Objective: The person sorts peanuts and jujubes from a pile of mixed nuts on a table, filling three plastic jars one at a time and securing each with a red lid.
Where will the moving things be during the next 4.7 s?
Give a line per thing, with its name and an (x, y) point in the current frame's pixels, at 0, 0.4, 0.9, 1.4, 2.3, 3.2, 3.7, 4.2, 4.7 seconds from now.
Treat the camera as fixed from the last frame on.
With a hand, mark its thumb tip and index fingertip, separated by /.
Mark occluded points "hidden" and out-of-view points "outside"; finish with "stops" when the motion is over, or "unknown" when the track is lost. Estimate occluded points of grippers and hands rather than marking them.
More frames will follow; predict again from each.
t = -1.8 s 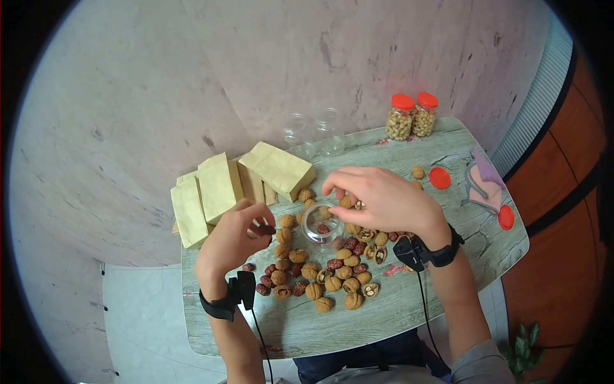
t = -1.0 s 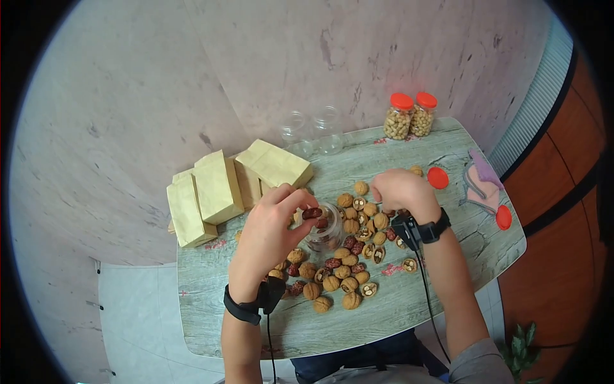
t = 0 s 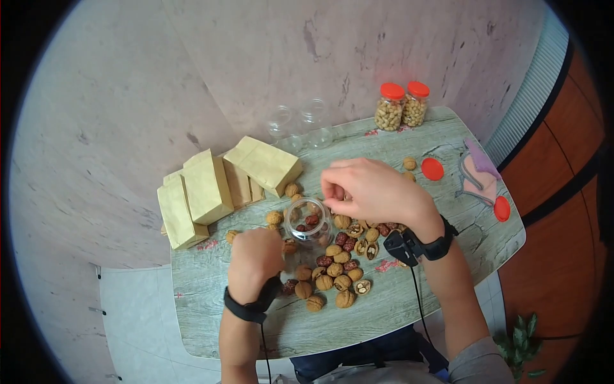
dried red jujube: (289, 241) (296, 213) hidden hidden hidden hidden hidden hidden hidden
dried red jujube: (341, 238) (340, 238) (348, 220) (307, 213) hidden hidden hidden hidden hidden
dried red jujube: (252, 289) (252, 289) (252, 289) (252, 289) (252, 289) (282, 223) hidden hidden hidden
dried red jujube: (256, 281) (256, 281) (256, 281) (256, 281) (256, 281) (256, 281) (256, 281) (248, 279) (280, 231)
dried red jujube: (351, 265) (351, 265) (351, 265) (351, 265) (351, 265) (351, 265) (330, 250) (298, 225) hidden
left hand: (281, 262)/(269, 254) (297, 221)/(285, 208) (236, 227)/(226, 221) (239, 274)/(239, 261) (250, 257)/(244, 238) (290, 230)/(277, 193) (256, 265)/(256, 240) (258, 288)/(251, 260) (292, 241)/(274, 208)
right hand: (331, 204)/(332, 193) (353, 244)/(342, 230) (358, 226)/(356, 212) (315, 215)/(314, 201) (362, 246)/(355, 233) (351, 244)/(349, 238) (344, 261)/(347, 263) (307, 235)/(313, 221) (330, 261)/(330, 254)

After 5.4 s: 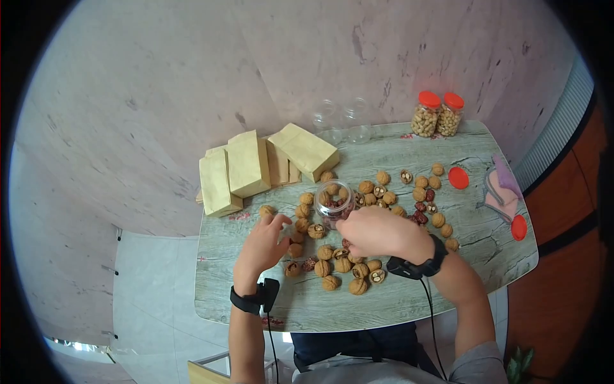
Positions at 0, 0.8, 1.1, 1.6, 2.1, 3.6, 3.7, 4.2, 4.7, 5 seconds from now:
dried red jujube: (286, 242) (304, 201) (331, 198) hidden hidden hidden hidden hidden hidden hidden
dried red jujube: (310, 264) (310, 264) (310, 267) (319, 236) (330, 196) hidden hidden hidden hidden hidden
few dried red jujubes: (406, 223) (406, 223) (406, 223) (406, 223) hidden (413, 221) (413, 218) (328, 193) (332, 179) (329, 184)
few dried red jujubes: (425, 201) (425, 201) (425, 201) (425, 201) (425, 201) (420, 209) (418, 210) (418, 211) (412, 188) (365, 176)
left hand: (285, 238)/(287, 222) (307, 210)/(301, 189) (328, 198)/(326, 175) (307, 210)/(306, 194) (298, 217)/(297, 204) (407, 227)/(419, 211) (406, 226)/(418, 210) (331, 199)/(335, 176) (344, 187)/(340, 160) (335, 190)/(334, 163)
right hand: (356, 241)/(353, 236) (325, 246)/(324, 231) (315, 275)/(311, 264) (321, 275)/(320, 267) (324, 207)/(329, 191) (427, 207)/(426, 196) (424, 209)/(423, 197) (421, 216)/(425, 203) (407, 196)/(409, 184) (359, 185)/(361, 168)

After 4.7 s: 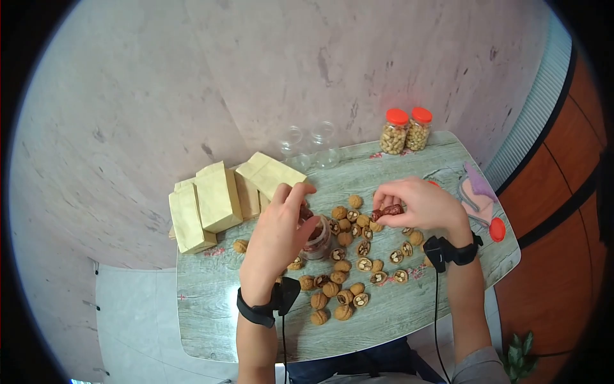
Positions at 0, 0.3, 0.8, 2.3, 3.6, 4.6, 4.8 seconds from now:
clear plastic jar: (318, 238) (318, 238) (318, 238) (304, 237) (310, 241) stops
red jar lid: (433, 184) (433, 184) (433, 184) (429, 189) (315, 223) stops
few dried red jujubes: (387, 212) (338, 209) (309, 221) hidden hidden hidden hidden
left hand: (318, 220)/(312, 193) (310, 224)/(306, 197) (290, 242)/(284, 210) (308, 243)/(296, 212) (305, 261)/(310, 219) stops
right hand: (383, 222)/(384, 209) (334, 219)/(334, 202) (307, 228)/(306, 213) (421, 215)/(426, 207) (309, 247)/(296, 210) (320, 247)/(293, 224) (319, 248)/(298, 224)

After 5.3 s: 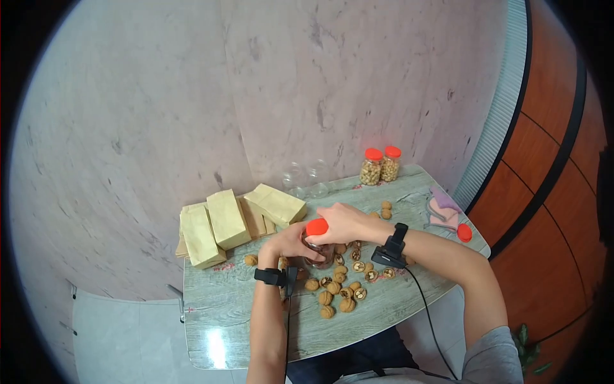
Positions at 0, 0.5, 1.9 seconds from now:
clear plastic jar: (319, 249) (337, 249) (345, 239)
red jar lid: (318, 228) (343, 226) (350, 209)
left hand: (321, 260)/(323, 230) (346, 257)/(345, 230) (358, 241)/(342, 222)
right hand: (311, 241)/(327, 221) (355, 240)/(328, 217) (342, 218)/(365, 213)

